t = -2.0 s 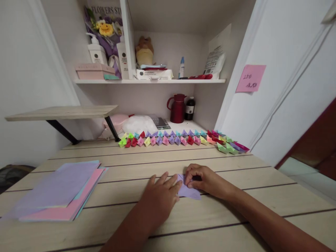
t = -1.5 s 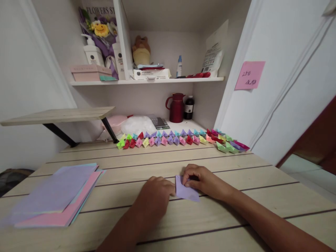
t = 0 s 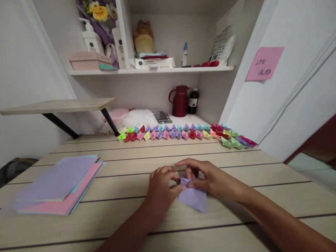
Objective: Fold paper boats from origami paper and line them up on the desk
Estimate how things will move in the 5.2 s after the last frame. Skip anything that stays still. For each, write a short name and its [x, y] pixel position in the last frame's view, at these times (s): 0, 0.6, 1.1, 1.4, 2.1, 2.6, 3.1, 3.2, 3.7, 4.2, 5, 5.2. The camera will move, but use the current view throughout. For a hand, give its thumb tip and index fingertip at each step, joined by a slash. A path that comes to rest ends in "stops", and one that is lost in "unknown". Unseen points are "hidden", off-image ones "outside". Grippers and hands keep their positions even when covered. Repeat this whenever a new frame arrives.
folded purple origami paper: [193, 196] [196, 192] [187, 191] [184, 185] [187, 175] [186, 163] [182, 171] [181, 173] [179, 180] [183, 169] [184, 165] [175, 179]
left hand: [182, 189]/[182, 185] [185, 185]/[183, 179] [185, 189]/[172, 159] [180, 181]/[174, 161] [181, 173]/[177, 179] [178, 168]/[173, 175] [180, 170]/[176, 167] [182, 173]/[178, 172] [181, 173]/[176, 178] [183, 177]/[181, 179] [160, 165]/[164, 159] [157, 164]/[164, 161]
right hand: [188, 185]/[177, 167] [200, 181]/[190, 164] [190, 185]/[188, 185] [189, 180]/[186, 178] [186, 177]/[181, 150] [185, 170]/[182, 167] [183, 177]/[185, 177] [182, 179]/[186, 180] [180, 181]/[185, 183] [185, 174]/[183, 174] [192, 162]/[188, 164] [181, 179]/[181, 186]

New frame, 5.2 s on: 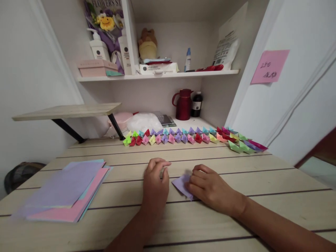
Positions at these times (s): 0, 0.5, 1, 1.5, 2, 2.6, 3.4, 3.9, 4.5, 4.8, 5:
folded purple origami paper: [184, 185] [190, 185] [189, 179] [189, 178] [188, 178] [186, 179] [192, 178] [192, 178] [186, 177] stops
left hand: [165, 170]/[173, 167] [187, 204]/[190, 188] [183, 187]/[185, 190] [182, 180]/[180, 184] [182, 180]/[179, 183] [170, 173]/[173, 172] [187, 194]/[193, 185] [182, 192]/[193, 185] [181, 196]/[190, 188] [175, 193]/[181, 193] [176, 187]/[176, 194]
right hand: [191, 186]/[191, 193] [201, 186]/[192, 184] [199, 184]/[200, 184] [195, 179]/[201, 183] [194, 179]/[199, 180] [195, 180]/[186, 175] [194, 177]/[191, 174] [203, 182]/[191, 167] [193, 182]/[188, 186] stops

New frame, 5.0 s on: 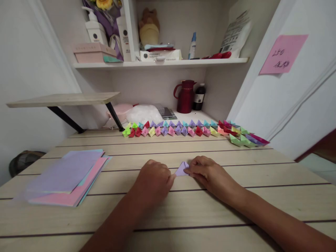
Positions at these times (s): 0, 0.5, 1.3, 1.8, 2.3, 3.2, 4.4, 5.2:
folded purple origami paper: [182, 169] [182, 167] [184, 163] [184, 157] [194, 150] [194, 159] stops
left hand: [173, 176]/[173, 183] [171, 176]/[167, 186] [158, 176]/[178, 165] [171, 170]/[180, 151] [183, 156]/[180, 140] [188, 154]/[186, 158] [187, 157]/[191, 157] [186, 154]/[191, 155]
right hand: [192, 173]/[185, 174] [190, 176]/[183, 167] [188, 177]/[183, 167] [192, 160]/[187, 160] [196, 152]/[198, 158] [199, 154]/[199, 162] [202, 158]/[192, 155] [200, 162]/[193, 155]

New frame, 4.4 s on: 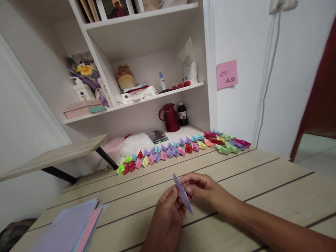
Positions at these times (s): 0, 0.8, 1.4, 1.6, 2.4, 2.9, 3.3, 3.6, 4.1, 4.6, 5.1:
folded purple origami paper: [183, 193] [182, 190] [184, 190] [183, 190] [183, 190] [184, 190] [189, 193] [190, 193] [195, 203] [194, 201] [190, 202]
left hand: [178, 188]/[182, 186] [177, 185]/[182, 183] [176, 186]/[181, 189] [176, 186]/[181, 190] [176, 185]/[179, 188] [176, 186]/[180, 187] [180, 187]/[184, 187] [181, 188]/[185, 187] [182, 191]/[189, 193] [180, 188]/[186, 197] [177, 187]/[187, 193]
right hand: [186, 188]/[179, 187] [186, 193]/[180, 186] [187, 181]/[183, 190] [188, 181]/[182, 188] [189, 180]/[180, 188] [187, 181]/[181, 188] [185, 194]/[179, 180] [190, 194]/[183, 187] [194, 193]/[184, 198] [198, 194]/[184, 197] [188, 195]/[186, 193]

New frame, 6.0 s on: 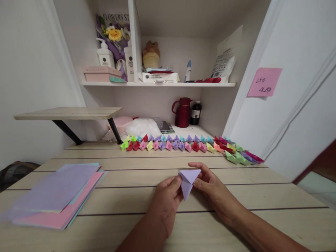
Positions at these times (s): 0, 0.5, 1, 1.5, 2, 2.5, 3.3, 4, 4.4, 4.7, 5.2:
folded purple origami paper: [188, 181] [195, 179] [192, 187] [191, 191] [186, 203] [178, 207] [174, 206] [176, 208] [172, 208] [175, 210] [174, 217]
left hand: [184, 176]/[187, 176] [193, 182]/[193, 173] [186, 175]/[188, 179] [188, 179]/[187, 184] [169, 181]/[171, 181] [179, 215]/[173, 201] [164, 215]/[167, 212] [169, 210]/[169, 201] [163, 210]/[167, 210] [166, 213]/[171, 208] [165, 217]/[172, 214]
right hand: [192, 178]/[190, 166] [193, 175]/[194, 175] [192, 182]/[190, 173] [191, 185]/[188, 183] [190, 195]/[182, 195] [181, 198]/[176, 200] [187, 203]/[182, 200] [184, 201]/[179, 203] [186, 204]/[179, 201] [186, 204]/[176, 206] [178, 211]/[172, 217]

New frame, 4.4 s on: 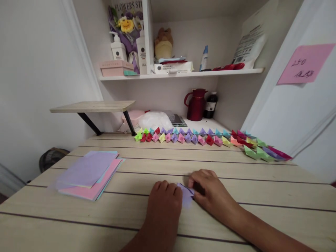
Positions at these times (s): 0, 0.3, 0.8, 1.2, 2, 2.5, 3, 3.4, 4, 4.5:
folded purple origami paper: [185, 195] [188, 197] [187, 202] [186, 201] [186, 201] [187, 200] [186, 200] [187, 198] [187, 201] [182, 204]
left hand: [177, 195]/[180, 196] [179, 198]/[184, 194] [179, 202]/[185, 199] [179, 202]/[183, 204] [179, 196]/[182, 201] [178, 199]/[179, 197] [177, 200]/[181, 193] [175, 200]/[180, 192] [175, 201]/[181, 192] [173, 204]/[181, 195]
right hand: [199, 192]/[192, 189] [199, 192]/[190, 192] [191, 197]/[185, 202] [193, 202]/[192, 202] [190, 194]/[192, 198] [186, 187]/[191, 193] [185, 188]/[191, 189] [196, 181]/[195, 185] [198, 192]/[194, 192] [190, 203]/[178, 201]

